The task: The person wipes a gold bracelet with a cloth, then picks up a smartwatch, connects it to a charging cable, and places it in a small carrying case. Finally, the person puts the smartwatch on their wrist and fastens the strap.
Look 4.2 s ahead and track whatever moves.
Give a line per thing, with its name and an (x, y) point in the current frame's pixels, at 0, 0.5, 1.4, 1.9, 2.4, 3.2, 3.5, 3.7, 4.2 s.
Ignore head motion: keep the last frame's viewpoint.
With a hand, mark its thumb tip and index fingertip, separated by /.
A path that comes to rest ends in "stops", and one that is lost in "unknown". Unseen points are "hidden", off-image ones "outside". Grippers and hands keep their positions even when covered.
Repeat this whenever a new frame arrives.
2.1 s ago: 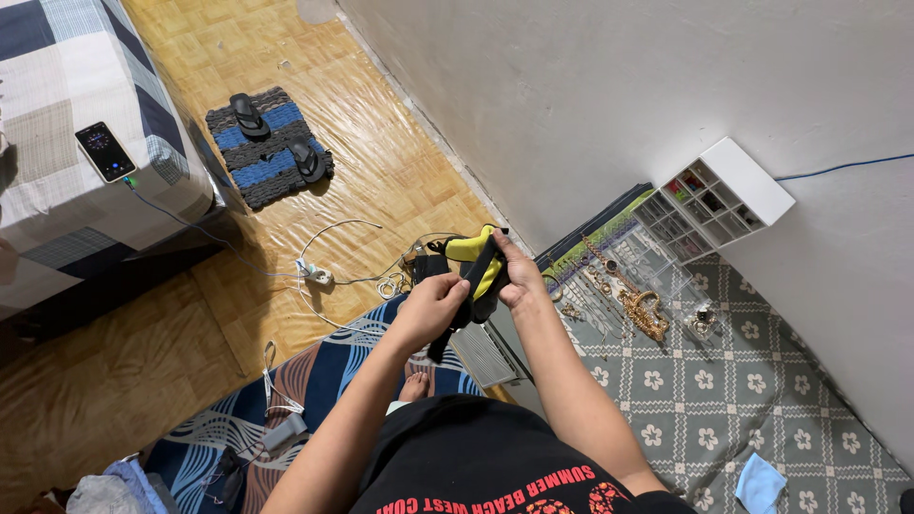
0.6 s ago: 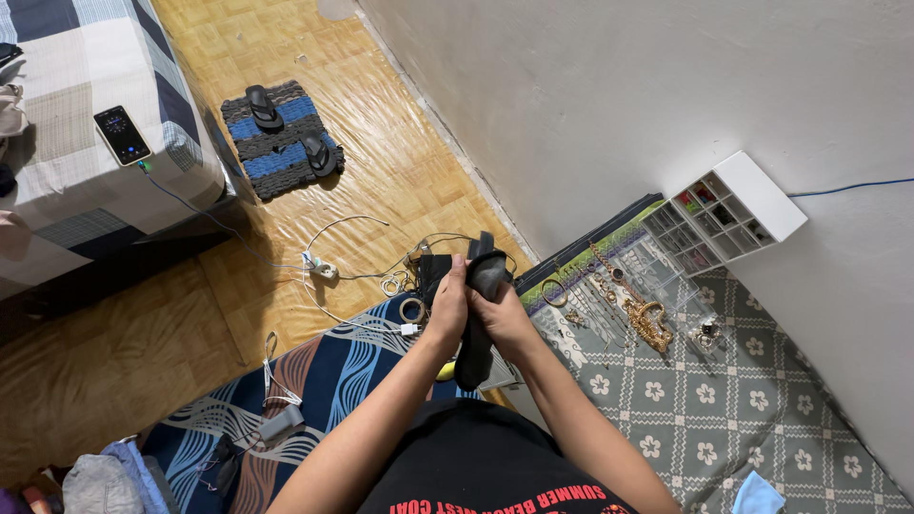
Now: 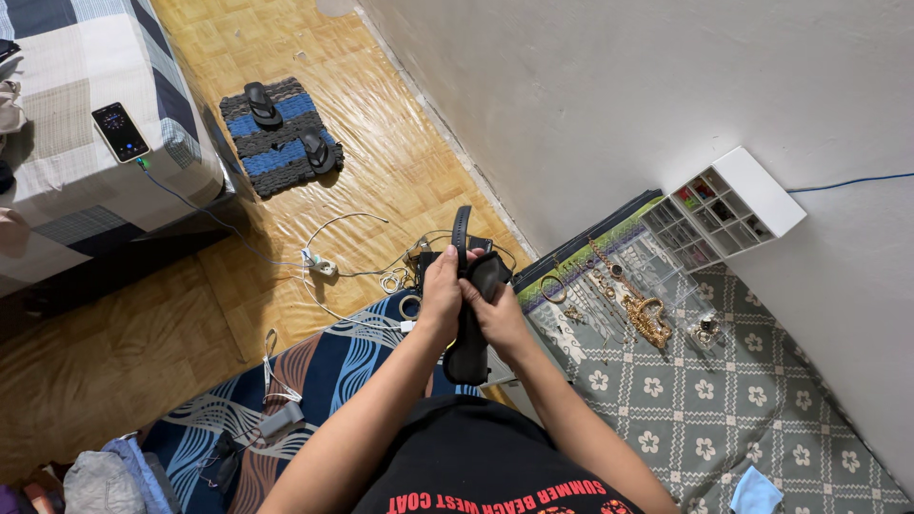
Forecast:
black smartwatch: (463, 260) (485, 248) (463, 273) (492, 283) (509, 297) (500, 291) (478, 280) (495, 279) (601, 357)
yellow and gray cloth: (473, 321) (493, 291) (491, 315) (510, 329) (529, 365) (546, 387) (558, 388) (599, 404) (654, 426)
left hand: (449, 248)/(473, 259) (472, 254)/(478, 239) (459, 272)/(465, 265) (482, 290)/(483, 276) (497, 294)/(497, 289) (483, 289)/(486, 288) (465, 281)/(467, 280) (479, 280)/(480, 275) (600, 358)/(611, 335)
right hand: (463, 282)/(458, 282) (484, 263)/(497, 295) (522, 279)/(500, 281) (512, 308)/(501, 310) (523, 327)/(515, 340) (545, 362)/(538, 362) (573, 345)/(566, 357) (614, 354)/(607, 375) (633, 395)/(646, 391)

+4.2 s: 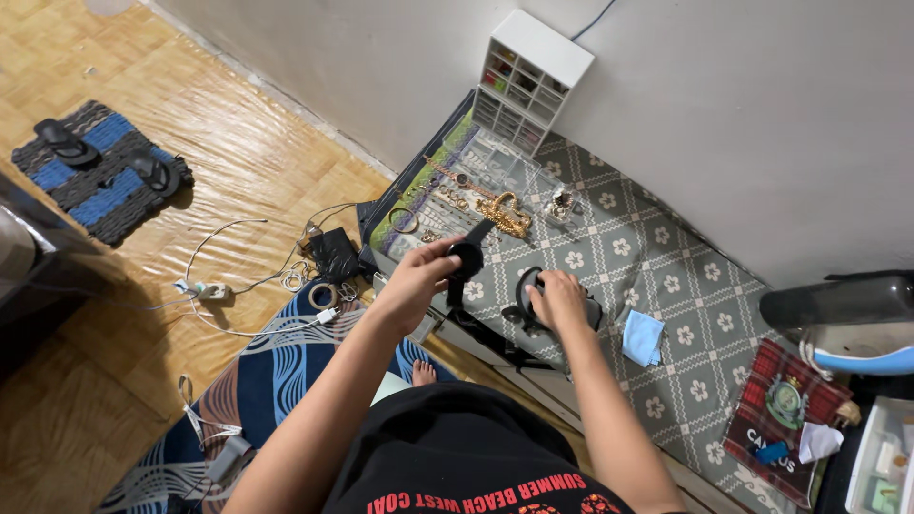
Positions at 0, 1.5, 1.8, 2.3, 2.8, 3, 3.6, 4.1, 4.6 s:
black smartwatch: (464, 258) (455, 280) (448, 283) (413, 275) (435, 275) (448, 273) (447, 287) stops
yellow and gray cloth: (550, 304) (545, 295) (493, 290) (408, 261) (468, 297) (510, 304) (484, 295) stops
left hand: (460, 260)/(469, 236) (443, 304)/(450, 267) (448, 307)/(445, 272) (420, 290)/(417, 261) (430, 294)/(433, 268) (431, 296)/(443, 264) (429, 307)/(447, 276) (423, 309)/(442, 280) (422, 309)/(440, 277)
right hand: (525, 285)/(538, 277) (510, 305)/(521, 281) (510, 276)/(517, 268) (436, 296)/(439, 287) (486, 277)/(489, 277) (513, 275)/(519, 268) (438, 323)/(443, 255) (430, 321)/(433, 261) (428, 321)/(430, 258)

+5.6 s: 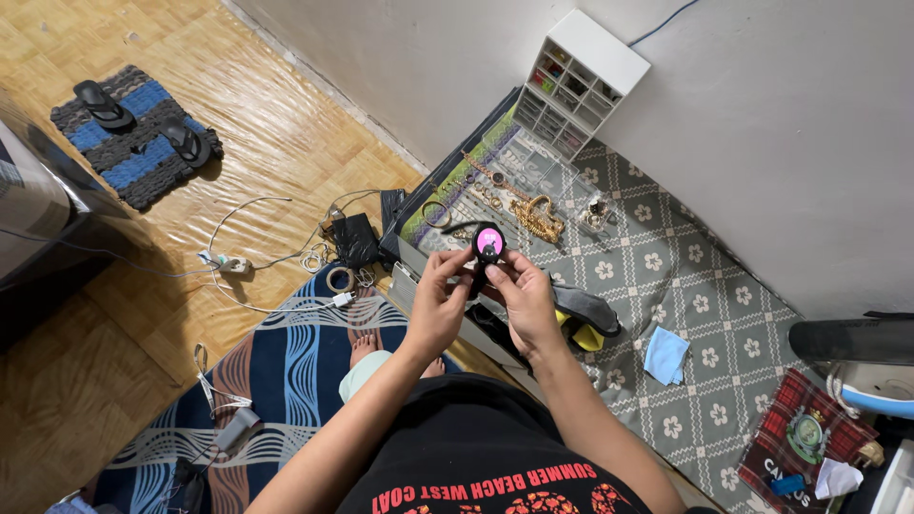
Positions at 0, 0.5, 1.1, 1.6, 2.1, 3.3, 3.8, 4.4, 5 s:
black smartwatch: (488, 243) (464, 249) (500, 270) (505, 275) (517, 256) (551, 257) (540, 257) (544, 259) (566, 252)
left hand: (471, 277)/(475, 248) (458, 256)/(461, 241) (493, 269)/(492, 250) (498, 280)/(490, 249) (487, 308)/(459, 268) (477, 300)/(491, 285) (469, 292)/(469, 287) (467, 298)/(480, 283) (478, 290)/(499, 275)
right hand: (490, 266)/(486, 253) (473, 275)/(469, 252) (423, 249)/(410, 222) (429, 236)/(418, 205) (422, 207)/(417, 187) (460, 157)/(454, 144) (443, 169)/(439, 158) (433, 182)/(424, 169) (466, 161)/(454, 153)

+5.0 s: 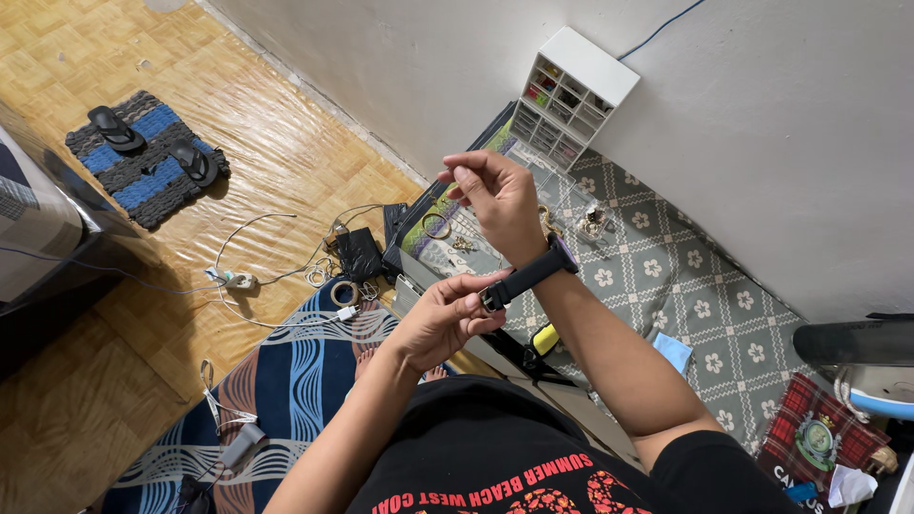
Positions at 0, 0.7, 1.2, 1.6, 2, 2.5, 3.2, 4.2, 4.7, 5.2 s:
black smartwatch: (560, 256) (576, 250) (574, 252) (568, 250) (569, 245) (550, 261) (545, 283) (532, 272) (531, 270) (521, 267)
left hand: (475, 296)/(495, 281) (488, 293)/(491, 280) (484, 293)/(480, 286) (486, 292)/(486, 295) (473, 303)/(472, 304) (477, 312)/(487, 278) (495, 308)/(484, 311) (510, 324)/(496, 285) (494, 308)/(486, 284) (489, 305)/(472, 280)
right hand: (459, 170)/(447, 163) (463, 160)/(453, 154) (427, 186)/(416, 173) (415, 187)/(405, 175) (460, 151)/(446, 144) (461, 171)/(447, 167) (491, 166)/(477, 157) (481, 171)/(469, 164) (466, 170)/(455, 168) (447, 176)/(440, 173)

